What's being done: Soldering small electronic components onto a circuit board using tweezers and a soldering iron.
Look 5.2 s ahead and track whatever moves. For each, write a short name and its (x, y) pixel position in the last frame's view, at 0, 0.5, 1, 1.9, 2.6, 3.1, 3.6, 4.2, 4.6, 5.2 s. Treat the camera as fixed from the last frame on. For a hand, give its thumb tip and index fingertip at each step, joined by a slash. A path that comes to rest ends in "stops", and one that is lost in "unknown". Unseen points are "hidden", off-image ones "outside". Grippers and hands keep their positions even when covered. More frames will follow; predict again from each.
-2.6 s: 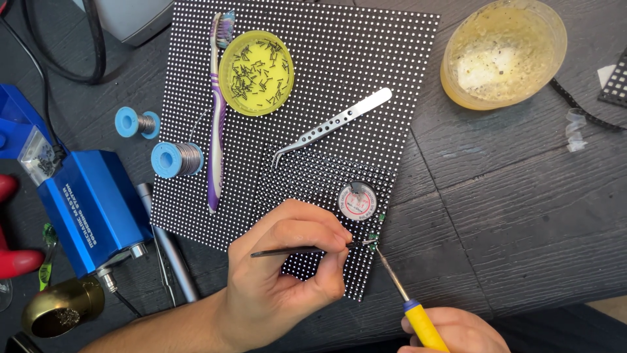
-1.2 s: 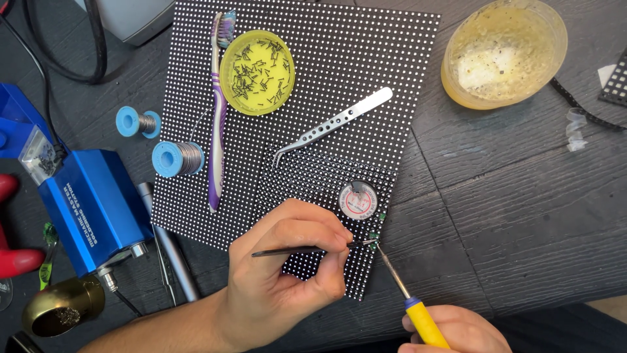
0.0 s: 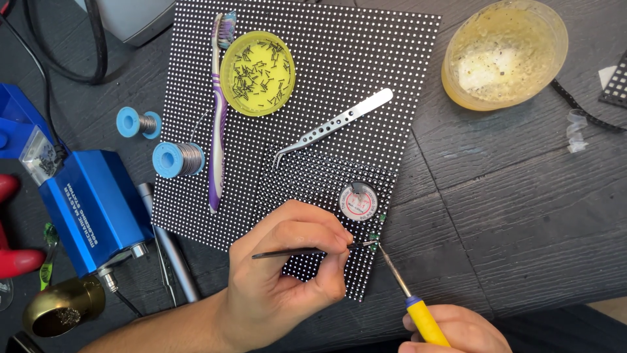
yellow and blue soldering iron: (419, 315) (419, 315) (419, 316) (427, 315) (477, 323) outside outside outside outside outside
black tweezers: (309, 250) (309, 251) (309, 251) (308, 253) (251, 277) hidden outside outside outside (280, 352)
left hand: (345, 245)/(341, 243) (345, 245)/(341, 243) (347, 249)/(341, 243) (343, 246)/(339, 246) (290, 295)/(279, 284) outside outside outside outside outside
right hand: outside/(404, 342) outside/(403, 345) outside/(404, 344) outside/(414, 333) outside outside outside outside outside outside

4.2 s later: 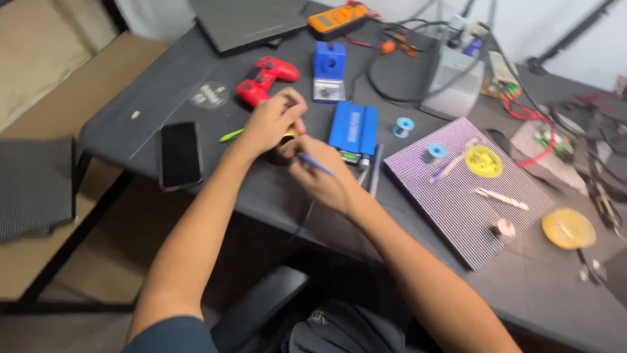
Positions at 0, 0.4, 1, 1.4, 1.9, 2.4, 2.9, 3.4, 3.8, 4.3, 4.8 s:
yellow and blue soldering iron: (303, 156) (457, 243) (574, 290) (519, 301) (506, 305) (511, 299) (499, 306) (522, 301) (518, 307) (496, 310) (490, 314)
black tweezers: (308, 106) (321, 106) (537, 220) (524, 217) (518, 222) stops
left hand: (304, 110)/(301, 113) (339, 105)/(339, 96) (542, 232)/(543, 227) (529, 228)/(535, 222) (523, 233)/(532, 226) (521, 234)/(530, 228) stops
right hand: (291, 162)/(287, 160) (470, 283)/(444, 261) (606, 338)/(567, 316) (526, 337)/(520, 310) (500, 323)/(505, 311) (511, 314)/(507, 305) (496, 324)/(498, 310) (524, 314)/(517, 307) (519, 318)/(509, 312) (498, 328)/(494, 314) (491, 334)/(487, 318)

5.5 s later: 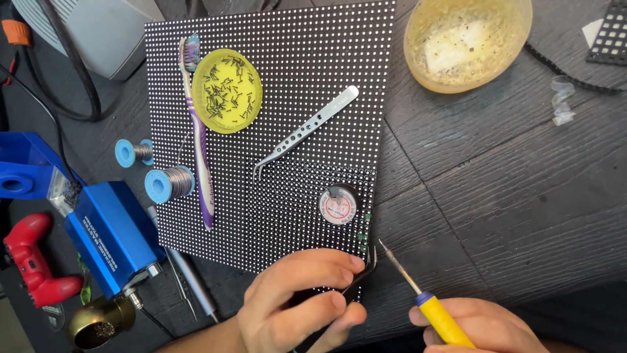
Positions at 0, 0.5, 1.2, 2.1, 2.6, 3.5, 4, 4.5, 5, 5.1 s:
yellow and blue soldering iron: (435, 313) (450, 315) (456, 314) (454, 313) (441, 311) (431, 312) (428, 313) (427, 311) (423, 311) (422, 311)
black tweezers: (345, 293) (343, 293) (340, 289) (340, 292) (273, 291) (287, 270) (285, 270) stops
left hand: (354, 314)/(335, 301) (354, 309)/(339, 300) (354, 307)/(339, 299) (353, 308)/(339, 300) (307, 273)/(302, 276) (325, 262)/(312, 259) (323, 261)/(312, 260) (323, 258)/(314, 262) (322, 260)/(310, 265) (322, 261)/(310, 266)
right hand: outside/(426, 342) (446, 343)/(428, 317) (448, 340)/(431, 316) (449, 344)/(430, 316) (440, 348)/(424, 313) outside/(418, 324) outside/(419, 332) outside/(418, 338) outside/(416, 339) outside/(415, 341)

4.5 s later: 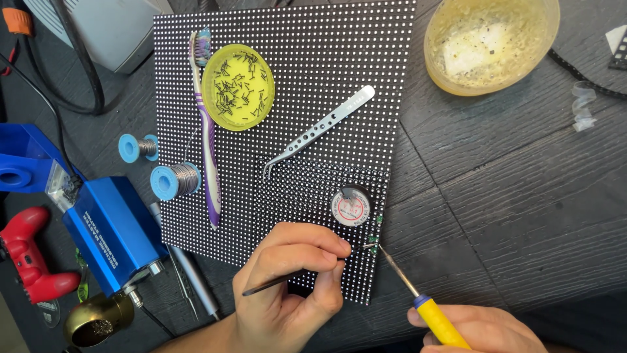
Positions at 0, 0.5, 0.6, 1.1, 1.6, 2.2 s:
right hand: outside/(423, 340) outside/(424, 342) outside/(424, 343) outside/(422, 337) outside/(420, 324) outside/(421, 332)

